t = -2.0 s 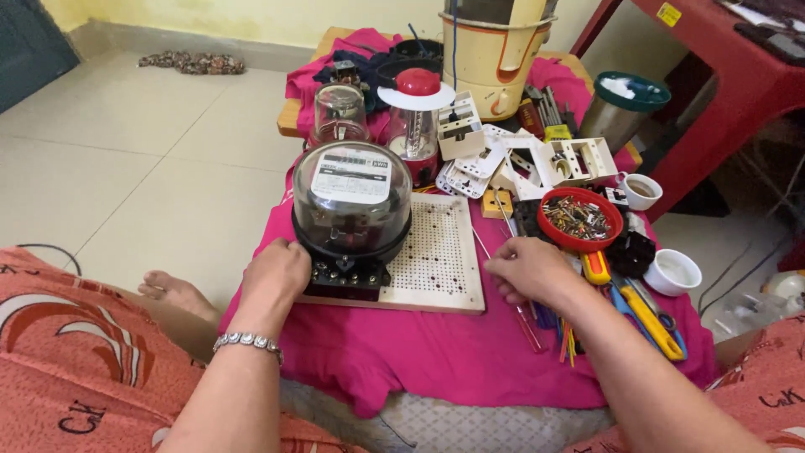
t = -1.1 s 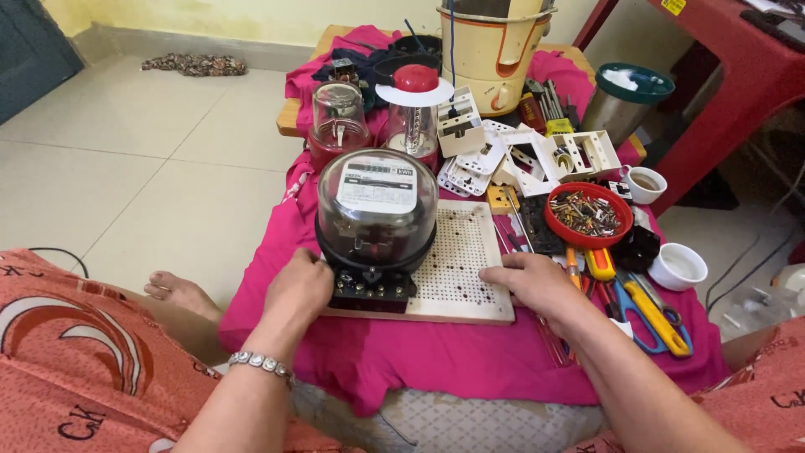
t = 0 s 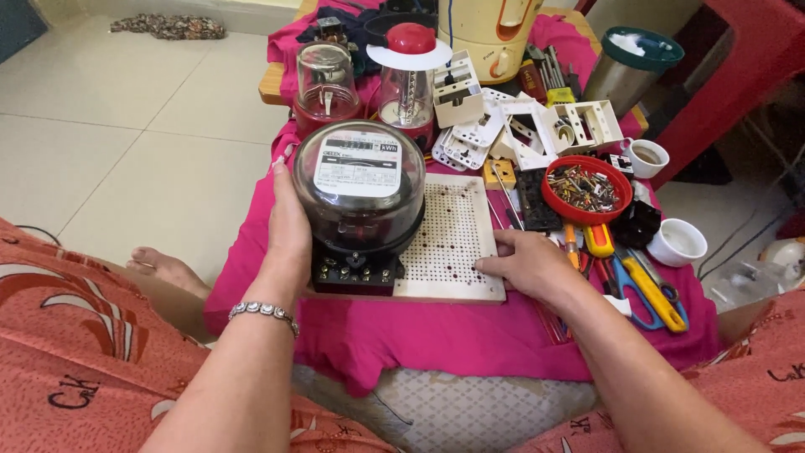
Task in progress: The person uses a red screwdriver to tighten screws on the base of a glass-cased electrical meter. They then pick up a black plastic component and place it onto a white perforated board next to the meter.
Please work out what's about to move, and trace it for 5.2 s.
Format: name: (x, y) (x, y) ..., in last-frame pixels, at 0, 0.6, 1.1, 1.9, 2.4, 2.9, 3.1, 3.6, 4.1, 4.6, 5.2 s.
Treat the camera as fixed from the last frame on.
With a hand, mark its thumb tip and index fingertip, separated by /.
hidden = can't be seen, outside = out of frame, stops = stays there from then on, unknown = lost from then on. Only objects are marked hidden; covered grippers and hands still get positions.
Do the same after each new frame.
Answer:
red bowl of screws: (586, 190) (586, 190) (586, 190) (586, 190) (586, 190) (592, 193) (591, 193) (591, 192) (590, 200) (622, 177) (605, 180)
left hand: (287, 144)/(306, 174) (295, 144)/(310, 178) (273, 122)/(311, 135) (272, 126)/(317, 137) (440, 157)/(456, 153) (500, 278)/(486, 233) stops
right hand: (478, 271)/(496, 240) (481, 270)/(498, 240) (481, 257)/(494, 209) (383, 222)/(426, 180) (551, 204)/(556, 204) (622, 200)/(648, 205) (626, 204)/(633, 210) (635, 201)/(639, 196) (629, 202)/(641, 215) (667, 197)/(664, 200) (646, 173)/(663, 186)

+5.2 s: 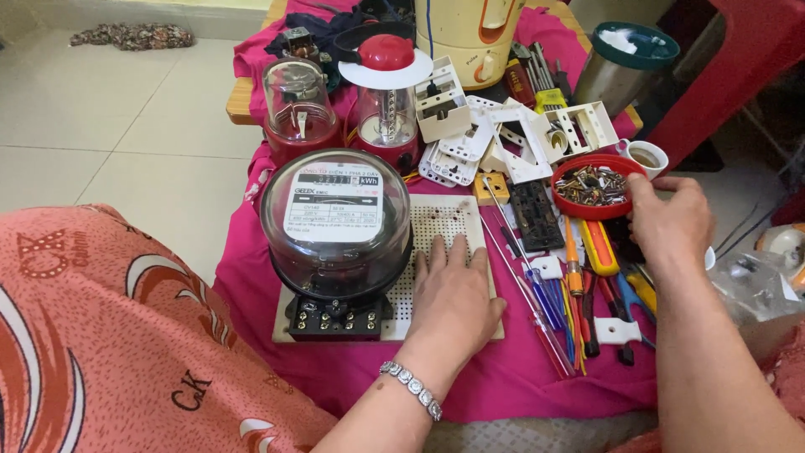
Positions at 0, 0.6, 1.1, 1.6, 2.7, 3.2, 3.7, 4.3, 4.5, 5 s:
black rectangular plastic component: (537, 216) (538, 215) (540, 225) (452, 291) (452, 279) (451, 274) (445, 271) (447, 274) stops
left hand: (496, 302)/(475, 252) (499, 304)/(477, 251) (487, 326)/(469, 275) (426, 327)/(422, 286) (449, 320)/(428, 270) (449, 311)/(428, 267) (435, 309)/(422, 266) (439, 312)/(424, 268) (438, 309)/(426, 266) (445, 323)/(429, 275)
right hand: (641, 176)/(659, 188) (533, 237)/(564, 221) (553, 235)/(564, 231) (448, 303)/(481, 283) (467, 272)/(474, 246) (471, 267)/(473, 244) (462, 279)/(468, 246) (466, 280)/(465, 249) (469, 279)/(466, 249) (470, 284)/(474, 256)

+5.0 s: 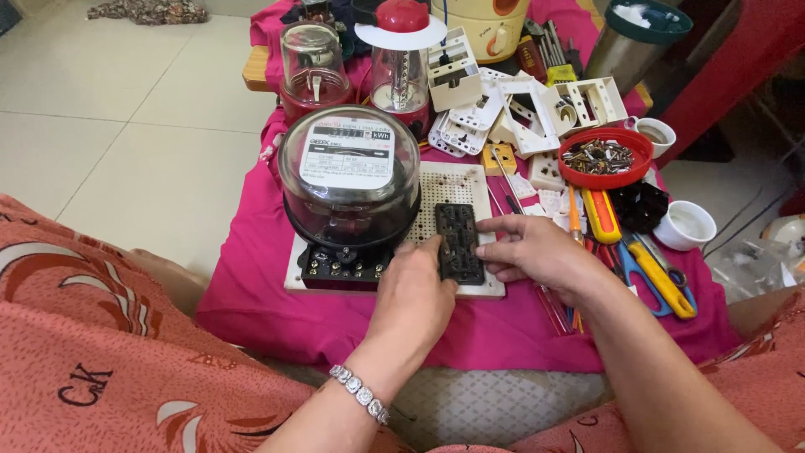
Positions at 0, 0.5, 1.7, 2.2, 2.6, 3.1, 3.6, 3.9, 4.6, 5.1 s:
right hand: (478, 252)/(482, 227) (476, 257)/(478, 227) (467, 261)/(474, 228) (468, 261)/(474, 228) (477, 251)/(474, 227) (512, 217)/(503, 208) (488, 236)/(477, 220) (483, 242)/(475, 220) (478, 255)/(474, 219) (478, 254)/(473, 218)

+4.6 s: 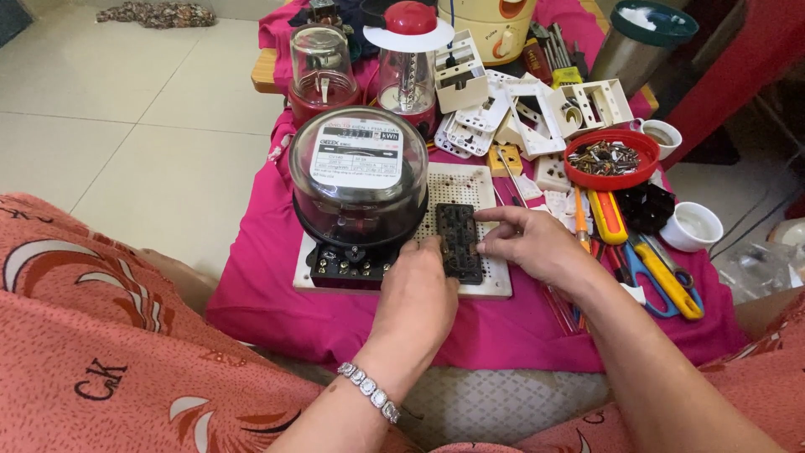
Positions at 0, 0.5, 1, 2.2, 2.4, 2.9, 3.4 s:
left hand: (453, 286)/(437, 246) (454, 284)/(436, 245) (455, 285)/(437, 246) (461, 282)/(457, 230) stops
right hand: (481, 254)/(478, 219) (482, 253)/(477, 217) (480, 253)/(477, 217) (479, 255)/(477, 219) (481, 256)/(479, 218) (505, 231)/(506, 206) (644, 162)/(654, 175)

